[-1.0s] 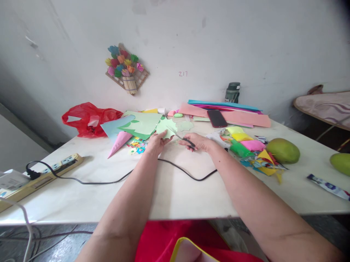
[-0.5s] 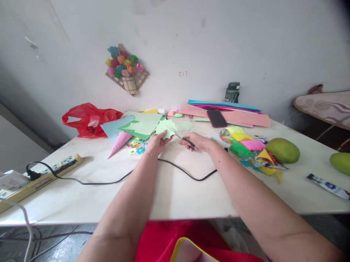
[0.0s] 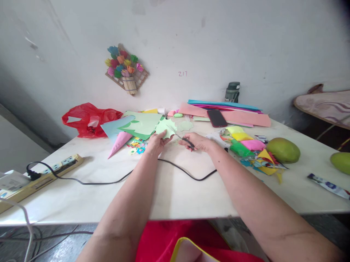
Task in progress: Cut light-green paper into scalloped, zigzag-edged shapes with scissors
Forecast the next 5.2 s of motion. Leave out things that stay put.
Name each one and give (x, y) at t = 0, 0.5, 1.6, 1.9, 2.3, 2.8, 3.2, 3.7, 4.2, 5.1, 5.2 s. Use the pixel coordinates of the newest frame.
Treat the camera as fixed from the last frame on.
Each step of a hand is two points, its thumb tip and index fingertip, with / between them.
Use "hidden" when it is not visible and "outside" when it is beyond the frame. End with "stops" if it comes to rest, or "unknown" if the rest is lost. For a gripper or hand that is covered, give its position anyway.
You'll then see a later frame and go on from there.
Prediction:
light-green scalloped paper cutout: (166, 128) (166, 129) (166, 129) (166, 129) (166, 130) (169, 132) (169, 141) (168, 145) stops
left hand: (167, 131)/(165, 128) (169, 133)/(165, 131) (170, 133)/(166, 128) (170, 133)/(166, 128) (171, 134)/(166, 129) (166, 129)/(166, 127) (168, 136)/(166, 137) (171, 138)/(168, 139) stops
right hand: (177, 144)/(183, 145) (176, 143)/(183, 144) (178, 143)/(183, 142) (178, 142)/(183, 142) (178, 141)/(183, 141) (181, 141)/(185, 141) (185, 144)/(187, 145) (184, 148)/(185, 147) stops

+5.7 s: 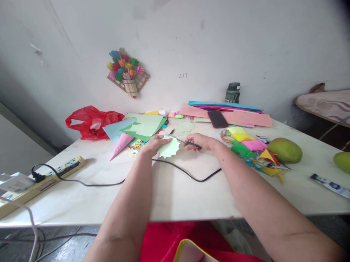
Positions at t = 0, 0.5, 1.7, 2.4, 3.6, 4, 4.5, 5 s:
right hand: (185, 150)/(185, 148) (185, 149)/(184, 148) (187, 149)/(184, 149) (186, 147)/(189, 147) stops

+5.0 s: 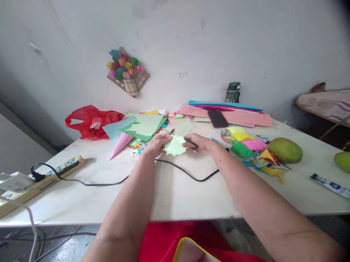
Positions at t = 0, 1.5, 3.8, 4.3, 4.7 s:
black-handled scissors: (189, 141) (190, 133) hidden (206, 124) (194, 130)
light-green scalloped paper cutout: (175, 145) (177, 145) (188, 132) (178, 134) (181, 137)
left hand: (172, 138)/(170, 139) (169, 131)/(171, 135) (184, 128)/(182, 133) (171, 132)/(171, 136) (174, 133)/(172, 138)
right hand: (183, 147)/(189, 147) (184, 137)/(185, 131) unknown

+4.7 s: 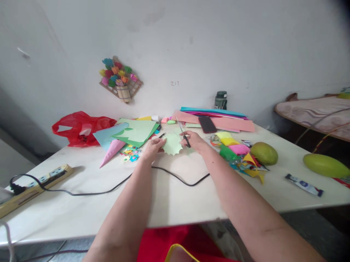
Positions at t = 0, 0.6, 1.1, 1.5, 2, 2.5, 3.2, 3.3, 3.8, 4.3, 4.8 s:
black-handled scissors: (184, 136) (184, 134) (181, 138) (176, 141) stops
light-green scalloped paper cutout: (172, 143) (170, 136) (162, 134) (158, 134) stops
left hand: (165, 140)/(164, 144) (169, 141)/(167, 139) (165, 137)/(164, 136) (161, 137)/(159, 138) (161, 136)/(160, 136) (162, 136)/(159, 135) stops
right hand: (181, 142)/(181, 135) (176, 138)/(179, 131) (174, 139)/(177, 139) (171, 141)/(174, 146) stops

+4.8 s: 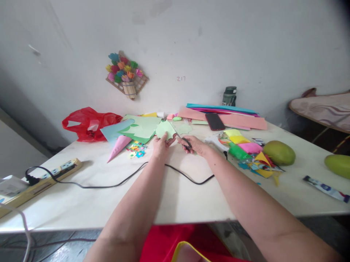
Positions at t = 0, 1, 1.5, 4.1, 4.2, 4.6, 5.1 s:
black-handled scissors: (183, 140) (183, 139) (191, 131) (183, 139) (182, 141) (185, 146) (185, 146)
light-green scalloped paper cutout: (165, 130) (165, 130) (173, 133) (160, 128) (161, 130) (164, 134) (165, 136)
pink paper cone: (119, 146) (119, 146) (119, 146) (119, 146) (119, 146) (119, 146) (124, 141)
left hand: (169, 133)/(166, 129) (169, 133)/(165, 130) (176, 137)/(175, 134) (160, 131)/(158, 133) (159, 133)/(156, 137) (161, 136)/(155, 141) (133, 146)/(123, 140)
right hand: (178, 140)/(181, 145) (178, 141)/(183, 144) (183, 137)/(186, 133) (185, 145)/(183, 142) (185, 144)/(183, 141) (170, 130)/(173, 133) (172, 137)/(173, 138)

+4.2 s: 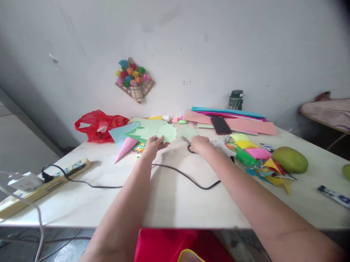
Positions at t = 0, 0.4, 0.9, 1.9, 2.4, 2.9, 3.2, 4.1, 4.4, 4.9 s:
light-green scalloped paper cutout: (167, 133) (169, 137) (171, 139) (180, 129) (180, 131) (179, 130) (179, 130) (176, 131) stops
pink paper cone: (126, 148) (126, 148) (131, 142) (175, 138) (176, 140) (175, 141) (174, 140) stops
left hand: (165, 136)/(162, 140) (167, 139)/(161, 144) (139, 148)/(130, 142) (181, 141)/(171, 124) (178, 141)/(166, 123) (178, 141)/(169, 126) (179, 141)/(170, 127) (177, 140)/(167, 124) (179, 140)/(169, 123) (175, 139)/(175, 128)
right hand: (191, 148)/(189, 144) (176, 134)/(178, 136) (178, 140)/(179, 141) (188, 129)/(191, 130) (187, 131)/(189, 133) (185, 131)/(186, 130) (185, 130)/(187, 124) (175, 137)/(175, 124) (174, 137)/(174, 124) (174, 141)/(174, 123)

